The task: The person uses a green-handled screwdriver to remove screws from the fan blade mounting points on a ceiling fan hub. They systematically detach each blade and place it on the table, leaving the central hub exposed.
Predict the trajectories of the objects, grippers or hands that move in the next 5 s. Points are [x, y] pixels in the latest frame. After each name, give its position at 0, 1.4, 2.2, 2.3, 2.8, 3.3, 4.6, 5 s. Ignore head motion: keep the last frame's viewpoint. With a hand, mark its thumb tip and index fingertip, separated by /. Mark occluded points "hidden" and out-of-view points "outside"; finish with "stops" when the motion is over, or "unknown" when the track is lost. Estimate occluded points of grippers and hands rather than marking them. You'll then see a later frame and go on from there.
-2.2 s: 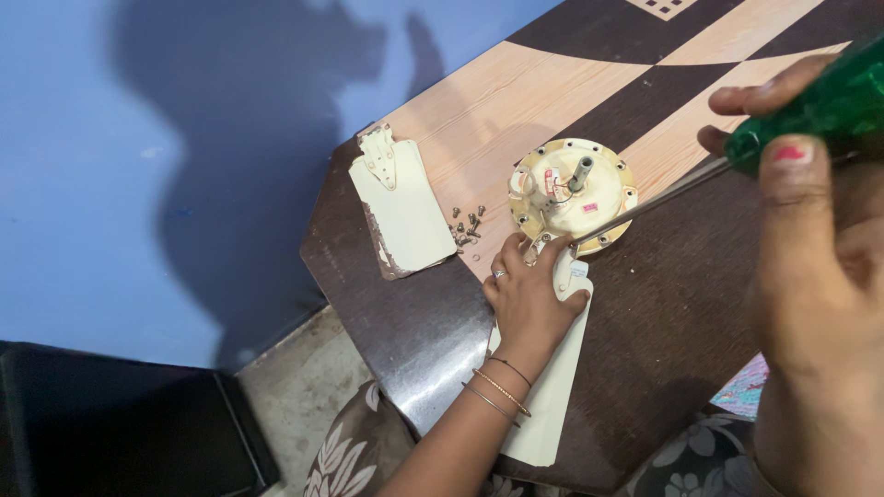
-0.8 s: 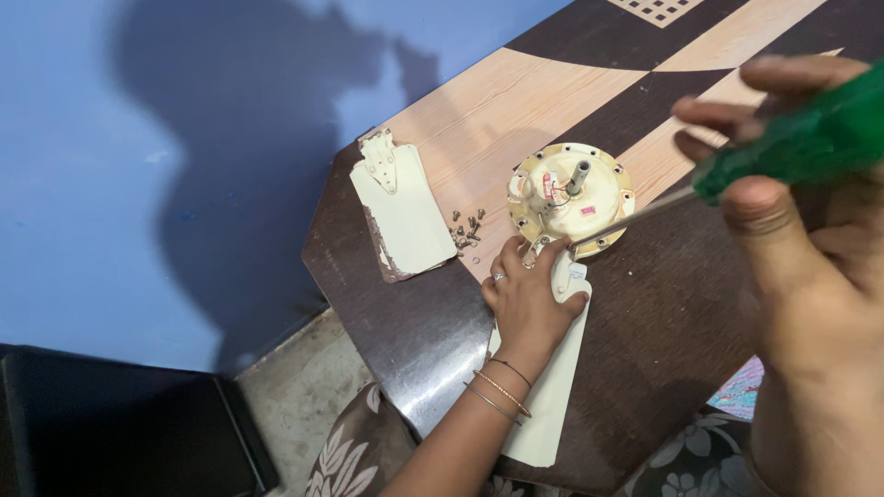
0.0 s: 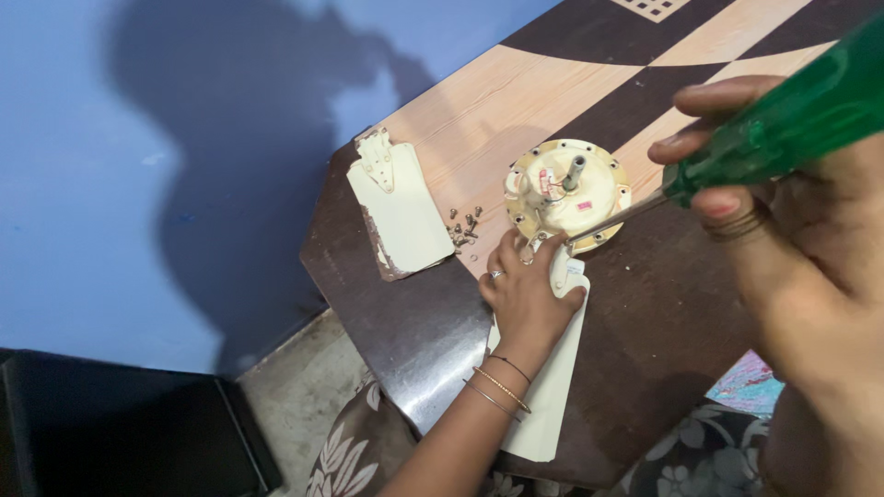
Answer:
green-handled screwdriver: [718, 163] [777, 145] [787, 147] [785, 145] [771, 148] [767, 148] [757, 144] [751, 145]
cream fan blade with bracket: [550, 363] [527, 348] stops
left hand: [582, 298]/[559, 238] [567, 252]/[552, 237] [561, 248]/[542, 230] [558, 250]/[546, 233] [562, 249]/[552, 248] stops
right hand: [695, 192]/[720, 121] [733, 157]/[802, 95] [748, 163]/[803, 104] [748, 165]/[809, 102] [727, 166]/[782, 106] [727, 163]/[778, 107] [711, 162]/[760, 108] [709, 171]/[767, 108]

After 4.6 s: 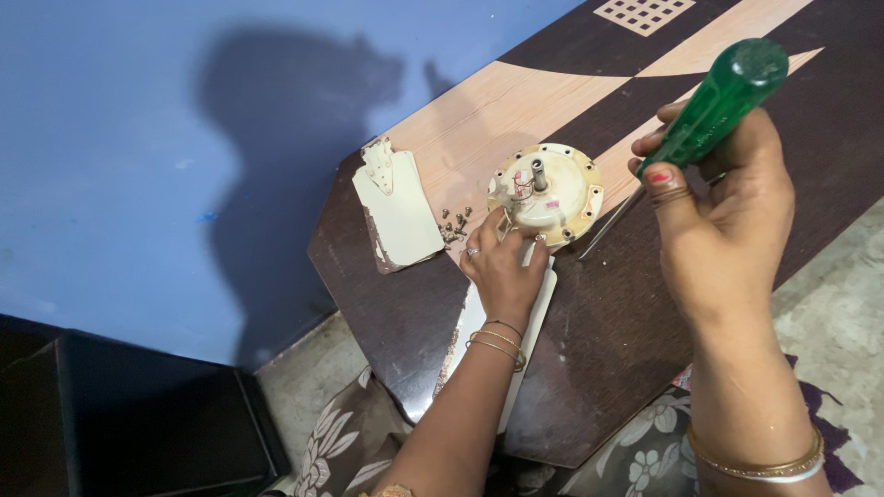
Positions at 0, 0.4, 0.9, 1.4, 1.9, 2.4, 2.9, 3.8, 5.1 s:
green-handled screwdriver: [680, 144] [675, 145] [677, 145] [676, 144] [675, 143] [671, 142] [662, 146] [645, 158] [621, 116]
cream fan blade with bracket: [511, 340] [512, 339] [512, 339] [512, 338] [512, 339] [519, 336] [497, 317] [497, 317] [549, 347]
left hand: [544, 247]/[535, 240] [547, 249]/[534, 241] [550, 246]/[533, 240] [547, 245]/[533, 244] [545, 246]/[534, 239] [527, 234]/[519, 228] [467, 232]/[459, 230] [469, 239]/[463, 228] [532, 254]/[529, 234]
right hand: [643, 160]/[679, 112] [643, 168]/[686, 113] [646, 171]/[688, 114] [641, 167]/[686, 109] [640, 168]/[690, 103] [640, 167]/[686, 104] [631, 170]/[672, 112] [616, 182]/[646, 132] [585, 128]/[650, 80]

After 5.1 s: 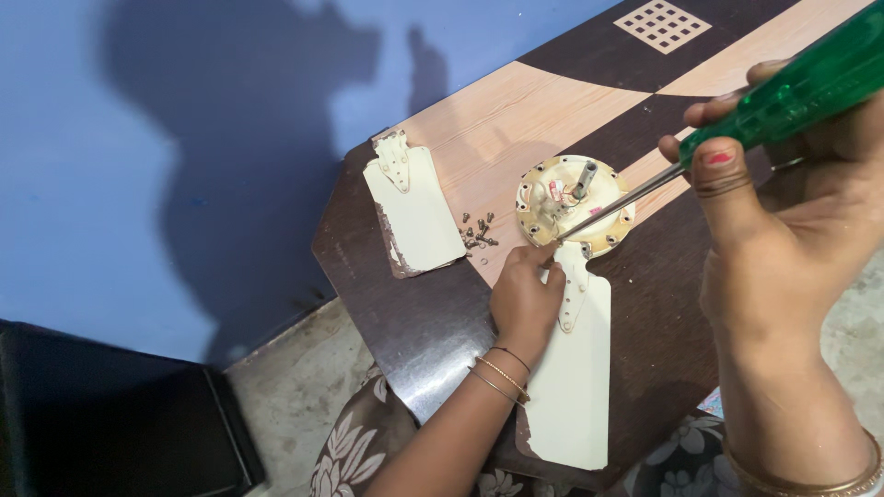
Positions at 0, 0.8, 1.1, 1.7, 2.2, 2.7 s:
green-handled screwdriver: [732, 135] [708, 121] [653, 96] [658, 117] [646, 122] [659, 127]
right hand: [693, 144]/[766, 99] [673, 141]/[768, 60] [627, 90]/[673, 51] [747, 68]/[669, 84] [687, 70]/[666, 62] [728, 87]/[684, 82]

